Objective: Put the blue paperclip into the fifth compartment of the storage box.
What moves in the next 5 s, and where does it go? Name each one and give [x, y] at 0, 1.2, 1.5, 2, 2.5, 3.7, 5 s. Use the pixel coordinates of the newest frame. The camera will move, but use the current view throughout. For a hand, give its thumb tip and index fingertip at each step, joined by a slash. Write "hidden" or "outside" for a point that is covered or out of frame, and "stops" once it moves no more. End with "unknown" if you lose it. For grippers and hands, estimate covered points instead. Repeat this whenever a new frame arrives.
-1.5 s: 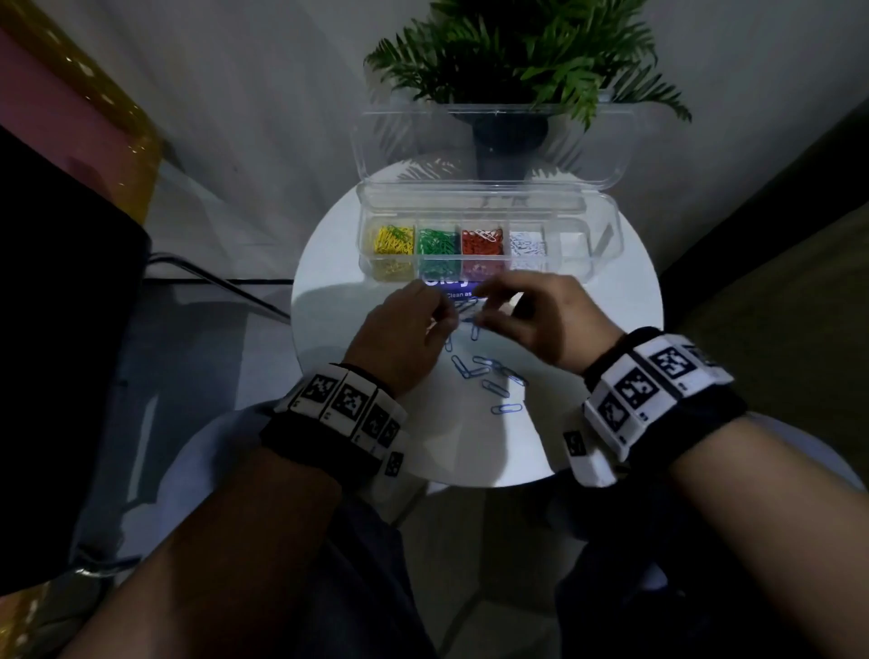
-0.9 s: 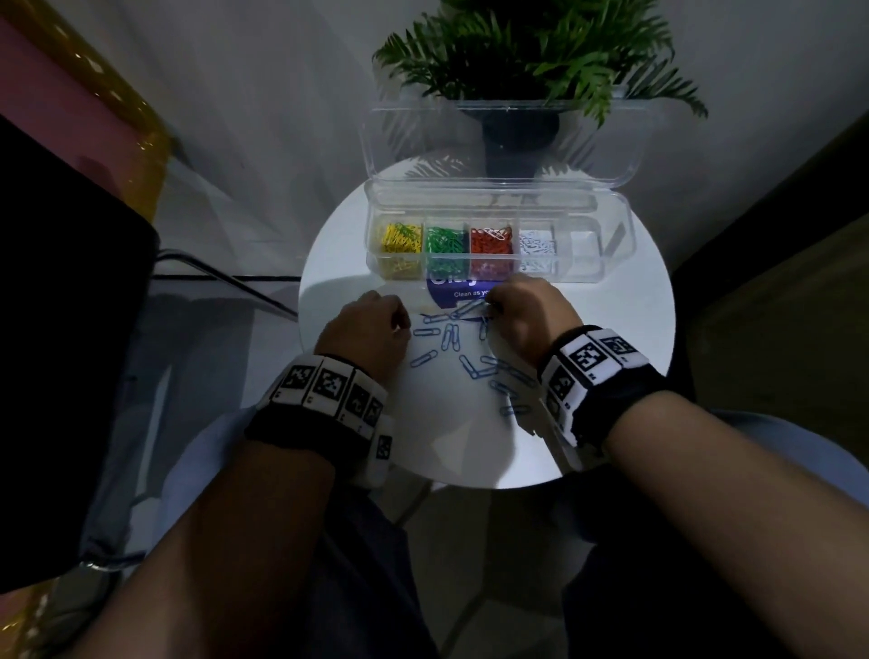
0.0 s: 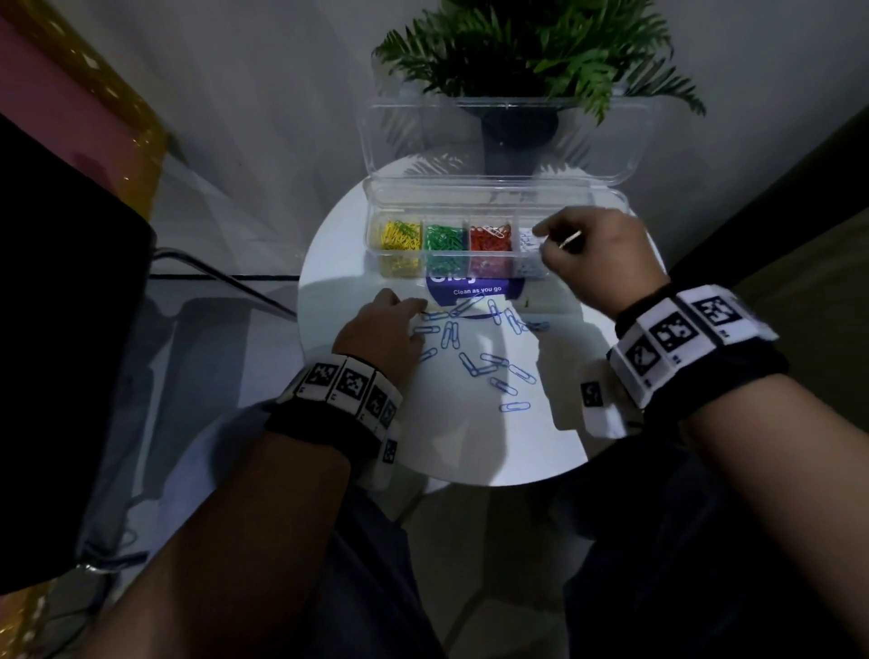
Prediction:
bunch of blue paperclips: [489, 363] [489, 363] [489, 363] [489, 363] [489, 363] [489, 363] [465, 342]
blue paperclip: hidden hidden hidden hidden hidden [478, 367] [437, 360]
left hand: [420, 329]/[426, 300] [473, 361]/[477, 339] [461, 366]/[468, 346] [440, 340]/[450, 329] [500, 330]/[499, 328] [469, 371]/[471, 359] [441, 371]/[440, 347]
right hand: [548, 243]/[534, 232] [531, 358]/[519, 343] [535, 358]/[537, 348] [534, 351]/[535, 351] [515, 346]/[513, 347] [571, 250]/[567, 242] [468, 361]/[464, 355]

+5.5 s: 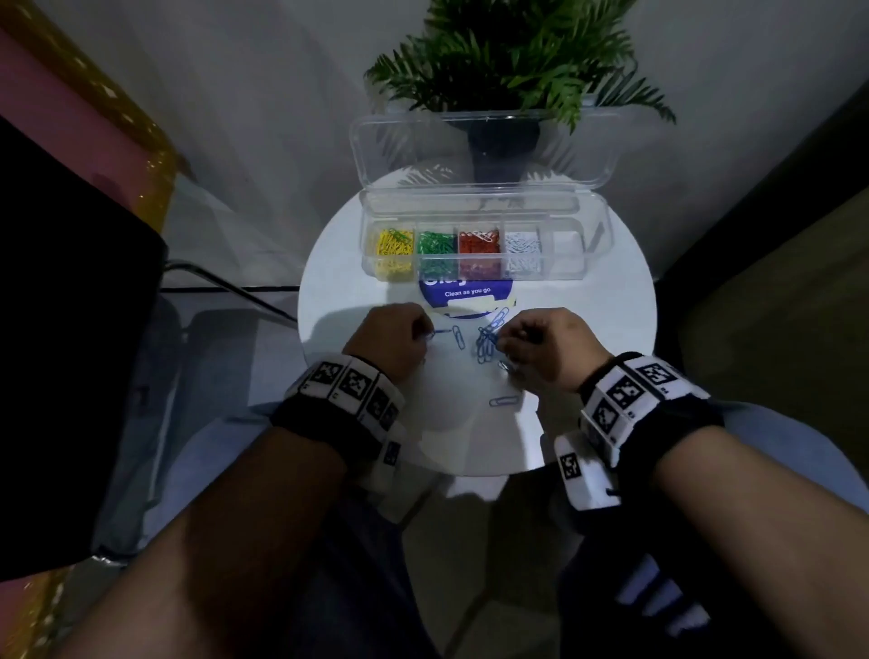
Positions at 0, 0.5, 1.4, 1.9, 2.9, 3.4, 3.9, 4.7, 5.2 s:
bunch of blue paperclips: [493, 340] [566, 251] [551, 253] [551, 253] [551, 253] [551, 253] hidden hidden hidden
blue paperclip: [439, 333] [533, 255] hidden hidden hidden hidden hidden hidden hidden
bunch of blue paperclips: hidden [488, 348] [488, 348] [488, 348] [503, 352] [510, 341] [557, 242] hidden hidden
bunch of blue paperclips: hidden [498, 319] [498, 319] [498, 319] [484, 348] [486, 339] [506, 287] hidden hidden
left hand: [425, 332]/[430, 325] [514, 262]/[523, 254] [553, 235]/[559, 224] [425, 316]/[426, 304] [490, 356]/[483, 339] [480, 335]/[479, 331] [500, 288]/[509, 289] [510, 253]/[523, 248] [474, 341]/[448, 318]
right hand: [504, 345]/[497, 347] [578, 256]/[580, 255] [585, 251]/[588, 237] [516, 318]/[513, 296] [518, 356]/[517, 356] [522, 335]/[526, 340] [562, 226]/[567, 224] [520, 354]/[529, 336] [526, 337]/[529, 345]

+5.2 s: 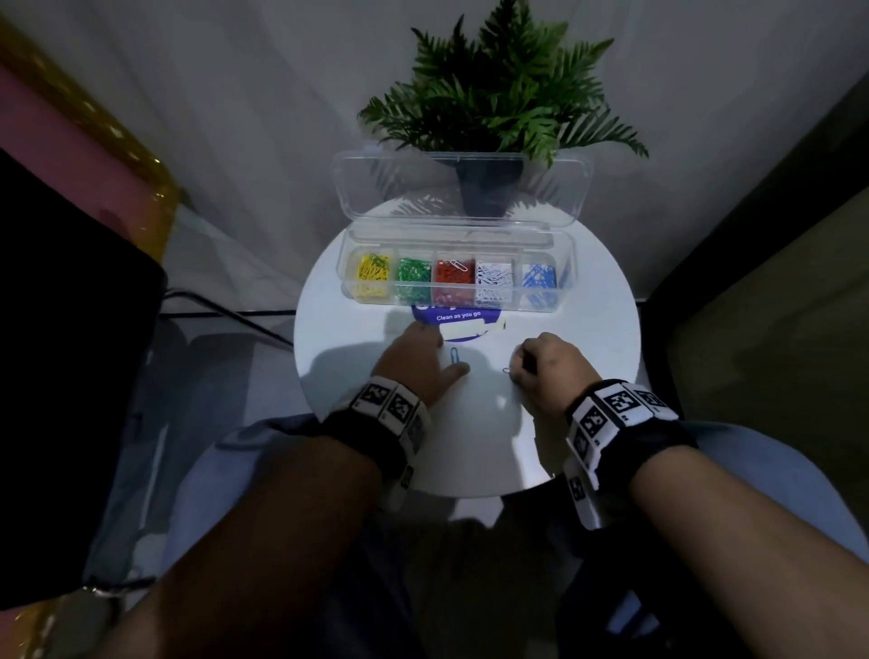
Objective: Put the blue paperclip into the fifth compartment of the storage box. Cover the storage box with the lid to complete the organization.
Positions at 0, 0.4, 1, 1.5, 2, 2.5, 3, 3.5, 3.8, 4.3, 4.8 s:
clear plastic storage box with hinged lid: [456, 262] [456, 262] [456, 262] [456, 262] [456, 262] [456, 262] [456, 262] [457, 265] [457, 265] [457, 271] [464, 284]
blue paperclip: [509, 370] [513, 353] [515, 324] [519, 317] hidden hidden hidden hidden hidden hidden hidden
blue paperclip: [455, 357] [468, 362] [507, 322] [514, 316] hidden hidden hidden hidden hidden hidden hidden
left hand: [466, 363]/[440, 342] [459, 354]/[456, 348] [499, 321]/[503, 326] [513, 321]/[512, 329] [457, 383]/[447, 381] [402, 358]/[396, 366] [324, 414]/[318, 420] [379, 290]/[378, 297] [380, 279]/[374, 233] [373, 287]/[351, 254] [373, 298]/[375, 307]
right hand: [516, 359]/[519, 367] [517, 354]/[518, 347] [514, 322]/[516, 326] [520, 324]/[517, 324] [536, 252]/[534, 247] [611, 293]/[603, 290] [659, 348]/[660, 326] [538, 233]/[556, 179] [543, 213]/[556, 168] [580, 253]/[556, 229] [578, 205]/[603, 178]

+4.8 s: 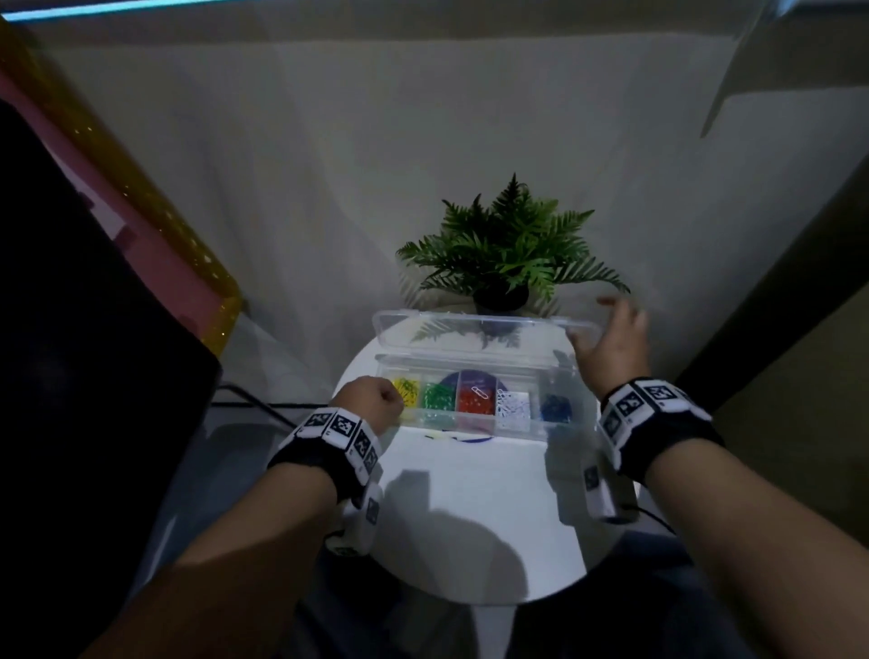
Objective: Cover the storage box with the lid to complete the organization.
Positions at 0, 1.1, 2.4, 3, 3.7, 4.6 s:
left hand: [399, 400]/[399, 407] [401, 415]/[400, 421] [408, 418]/[379, 371] [408, 416]/[379, 370] [408, 411]/[359, 336] [425, 416]/[419, 371]
right hand: [573, 331]/[592, 310] [474, 383]/[481, 385] [402, 392]/[405, 396] [441, 367]/[435, 367] [531, 329]/[527, 305] [553, 427]/[535, 385]

